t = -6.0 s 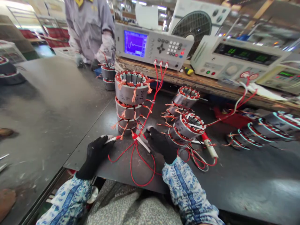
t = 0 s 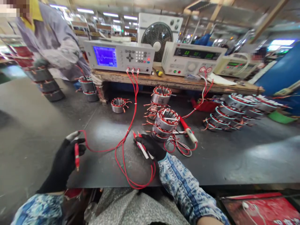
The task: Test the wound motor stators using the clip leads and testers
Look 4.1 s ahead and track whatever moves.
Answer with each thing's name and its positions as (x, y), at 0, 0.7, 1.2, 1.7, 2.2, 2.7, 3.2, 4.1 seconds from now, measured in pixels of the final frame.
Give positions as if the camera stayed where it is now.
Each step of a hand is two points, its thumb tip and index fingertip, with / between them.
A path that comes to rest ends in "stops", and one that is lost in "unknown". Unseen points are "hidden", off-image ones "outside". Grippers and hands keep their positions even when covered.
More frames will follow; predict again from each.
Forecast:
red and white test clip lead: (77, 156) (130, 139) (122, 130) (205, 123) (148, 153) (112, 169) (102, 157) (91, 147)
red and white test clip lead: (141, 146) (135, 150) (140, 143) (227, 122) (153, 157) (120, 133) (117, 146) (117, 146)
red and white test clip lead: (147, 148) (137, 144) (142, 145) (228, 134) (156, 150) (147, 139) (138, 129) (145, 119)
stack of wound stators with white sleeves: (165, 125) (165, 125) (165, 125) (155, 128) (122, 126) stops
left hand: (82, 141)/(80, 134) (131, 149)/(129, 155) unknown
right hand: (136, 139)/(135, 144) (127, 140)/(130, 138) (125, 138)/(126, 137) (228, 103)/(211, 113) (145, 148)/(147, 148) (113, 136)/(118, 137) (136, 131)/(134, 130) (142, 115)/(145, 121)

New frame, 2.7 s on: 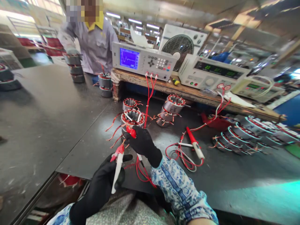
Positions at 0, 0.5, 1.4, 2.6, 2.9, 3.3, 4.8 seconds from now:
red and white test clip lead: (118, 166) (110, 152) (103, 139) (99, 149) (98, 150) (98, 149) (103, 146)
red and white test clip lead: (131, 132) (126, 144) (126, 144) (135, 146) (128, 154) stops
red and white test clip lead: (154, 143) (147, 131) (155, 123) (152, 121) (154, 124) (156, 126) (159, 128)
left hand: (120, 161)/(125, 159) (111, 140)/(112, 140) (103, 130)/(102, 134) (101, 139)/(103, 140) (102, 140)/(102, 140) (104, 140)/(98, 146) (101, 136)/(107, 138)
right hand: (123, 134)/(126, 136) (144, 133)/(143, 132) (153, 118)/(155, 125) (133, 146)/(135, 148) (153, 121)/(155, 127) (154, 120)/(157, 127) (157, 123)/(159, 128)

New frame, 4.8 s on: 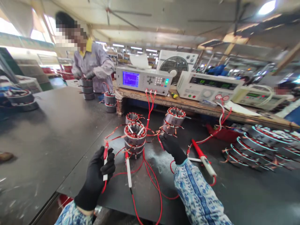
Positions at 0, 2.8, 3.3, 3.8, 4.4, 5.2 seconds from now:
red and white test clip lead: (105, 161) hidden (152, 151) (116, 125) (163, 131) (161, 144)
red and white test clip lead: (128, 169) (128, 169) (165, 165) (174, 164) (175, 166) (174, 153)
red and white test clip lead: (162, 141) (159, 157) (175, 175) (178, 174) (181, 173) (199, 139)
stack of wound stators with white sleeves: (135, 139) (135, 139) (134, 139) (89, 119) hidden hidden
short stack of wound stators: (172, 121) (172, 121) (172, 121) (172, 121) (175, 122) (164, 135)
right hand: (160, 136)/(162, 141) (146, 145)/(149, 155) (167, 157)/(167, 164) (167, 157)/(167, 164) (168, 156)/(168, 161) (192, 139)/(190, 135)

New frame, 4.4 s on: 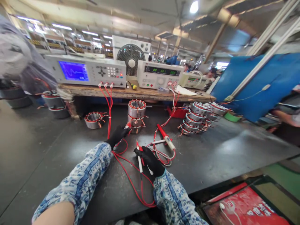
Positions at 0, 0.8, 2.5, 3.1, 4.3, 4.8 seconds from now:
red and white test clip lead: (127, 127) (123, 142) (114, 142) (120, 148) (120, 148) (111, 147)
red and white test clip lead: (139, 158) (136, 146) (135, 145) (136, 153) (136, 153) (135, 149)
red and white test clip lead: (147, 162) (153, 126) (142, 143) hidden hidden (141, 151)
short stack of wound stators: (136, 115) (128, 131) stops
left hand: (132, 128)/(127, 134) (121, 146)/(118, 143) (113, 143)/(109, 148) (117, 149)/(117, 146) (119, 149)/(116, 149) (112, 148)/(109, 150)
right hand: (135, 150)/(136, 154) (148, 129)/(147, 125) (136, 144)/(142, 146) unknown

